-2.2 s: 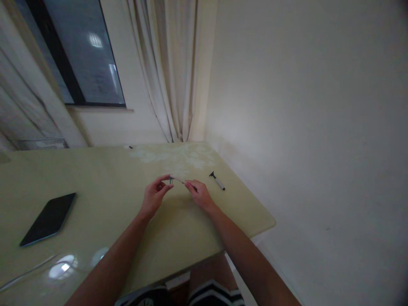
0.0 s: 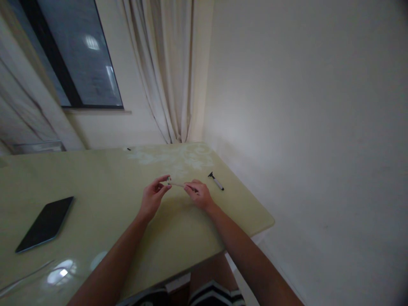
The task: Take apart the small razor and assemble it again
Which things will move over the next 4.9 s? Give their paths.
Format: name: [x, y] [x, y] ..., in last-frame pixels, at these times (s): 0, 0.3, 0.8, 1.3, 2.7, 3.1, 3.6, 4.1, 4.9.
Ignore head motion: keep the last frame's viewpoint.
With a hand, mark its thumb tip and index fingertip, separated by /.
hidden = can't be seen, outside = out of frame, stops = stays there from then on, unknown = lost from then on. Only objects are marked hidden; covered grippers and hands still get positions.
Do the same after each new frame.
white toothbrush with dark bristles: [182, 186] [182, 186] [183, 182] [182, 186] [181, 187] [183, 182] [183, 183] [200, 170] [223, 180]
green razor blade cartridge: [170, 180] [169, 180] [168, 181] [169, 181] [168, 180] [168, 180] [168, 180] [171, 185] [204, 180]
left hand: [172, 184]/[169, 176] [172, 184]/[169, 176] [171, 183]/[168, 176] [172, 183]/[169, 176] [170, 183]/[167, 176] [171, 184]/[168, 176] [171, 184]/[168, 176] [173, 188]/[171, 181] [207, 180]/[206, 180]
right hand: [184, 185]/[181, 186] [183, 185]/[181, 187] [184, 184]/[183, 187] [183, 185]/[181, 188] [183, 185]/[181, 186] [184, 184]/[182, 187] [183, 185]/[181, 186] [201, 172]/[197, 172] [224, 181]/[221, 179]

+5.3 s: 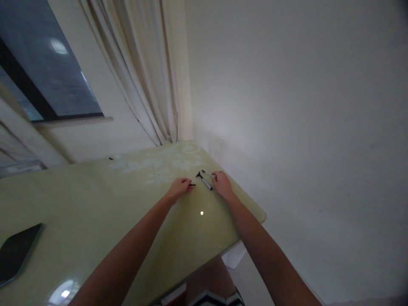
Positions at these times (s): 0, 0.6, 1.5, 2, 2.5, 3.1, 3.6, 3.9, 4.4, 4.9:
white toothbrush with dark bristles: [212, 178] [212, 177] [212, 177] [215, 179] [215, 179] [208, 179] [153, 197] stops
black and silver razor handle: [205, 182] [205, 182] [205, 182] [193, 182] [137, 199] stops
green razor blade cartridge: [193, 184] [194, 191] [191, 189] [136, 204] [134, 203] [133, 203] [131, 204] stops
green razor blade cartridge: [198, 173] [198, 173] [198, 173] [186, 176] [137, 191] stops
left hand: [194, 179]/[194, 183] [193, 194]/[197, 188] [192, 190]/[191, 187] [137, 206]/[137, 201] [135, 206]/[136, 201] [135, 205]/[135, 199] [149, 208]/[150, 203] [146, 209]/[149, 203] [155, 206]/[158, 206] [164, 202]/[172, 200]
right hand: [215, 179]/[211, 176] [214, 178]/[210, 174] [212, 176]/[212, 175] [196, 183]/[195, 182] [144, 198]/[147, 196] [208, 181]/[204, 179] [155, 197]/[155, 191] [161, 197]/[163, 190] [175, 196]/[167, 191] [184, 191]/[177, 183]

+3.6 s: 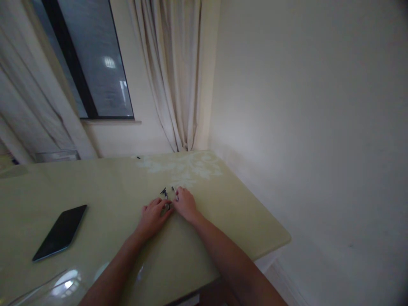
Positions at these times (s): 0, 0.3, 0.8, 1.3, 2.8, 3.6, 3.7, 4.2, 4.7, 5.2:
black and silver razor handle: [166, 198] [166, 198] [166, 198] [166, 198] [195, 205] [223, 187] [223, 187] [206, 191] [195, 206] [196, 200]
green razor blade cartridge: [156, 201] [156, 202] [156, 202] [156, 202] [156, 202] [156, 202] [156, 202] [155, 203] [182, 199] [182, 198]
green razor blade cartridge: [163, 190] [163, 190] [163, 190] [163, 190] [185, 196] [214, 192] stops
left hand: [170, 209]/[170, 204] [168, 209]/[169, 204] [178, 207]/[179, 209] [185, 205]/[192, 204] [184, 201]/[184, 192] [212, 196]/[211, 190] [212, 198]/[209, 190] [156, 205]/[153, 197] [182, 202]/[182, 194] [181, 197]/[181, 199]
right hand: [175, 199]/[175, 194] [182, 200]/[184, 194] [194, 202]/[188, 195] [202, 198]/[197, 189] [188, 195]/[187, 206] [225, 174]/[218, 181] [225, 174]/[217, 182] [204, 180]/[200, 188] [185, 199]/[183, 202] [184, 200]/[185, 202]

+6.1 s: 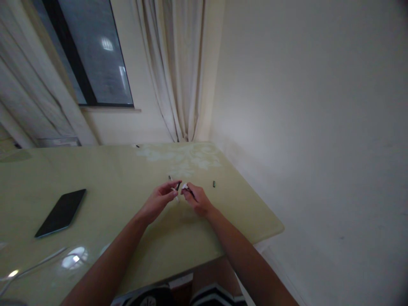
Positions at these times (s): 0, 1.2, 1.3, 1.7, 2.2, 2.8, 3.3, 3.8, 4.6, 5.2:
right hand: [184, 191]/[184, 195] [185, 191]/[187, 200] [186, 191]/[187, 200] [186, 193]/[185, 200] [185, 193]/[185, 201] [184, 194]/[182, 203] [186, 192]/[185, 201] [184, 194]/[181, 202] [184, 190]/[182, 196] [183, 188]/[182, 194]

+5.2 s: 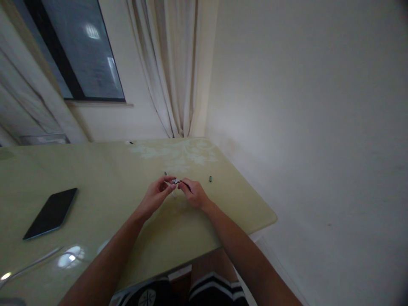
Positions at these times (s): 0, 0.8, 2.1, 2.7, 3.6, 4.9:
white toothbrush with dark bristles: [167, 176] [169, 183] [237, 162] [191, 177] [189, 180] [185, 175]
black and silver razor handle: [186, 185] [221, 170] [219, 178] stops
green razor blade cartridge: [175, 182] [215, 163] [212, 170] stops
green razor blade cartridge: [210, 178] [210, 178] [209, 179] [181, 187] [184, 190] [171, 177]
left hand: [178, 185]/[176, 180] [180, 193]/[176, 189] [207, 182]/[209, 175] [181, 187]/[179, 184] [186, 192]/[186, 182] [175, 180]/[172, 173]
right hand: [179, 184]/[178, 190] [220, 168]/[219, 170] [224, 162]/[216, 168] [180, 182]/[181, 186] [182, 186]/[181, 189] [189, 178]/[183, 170]

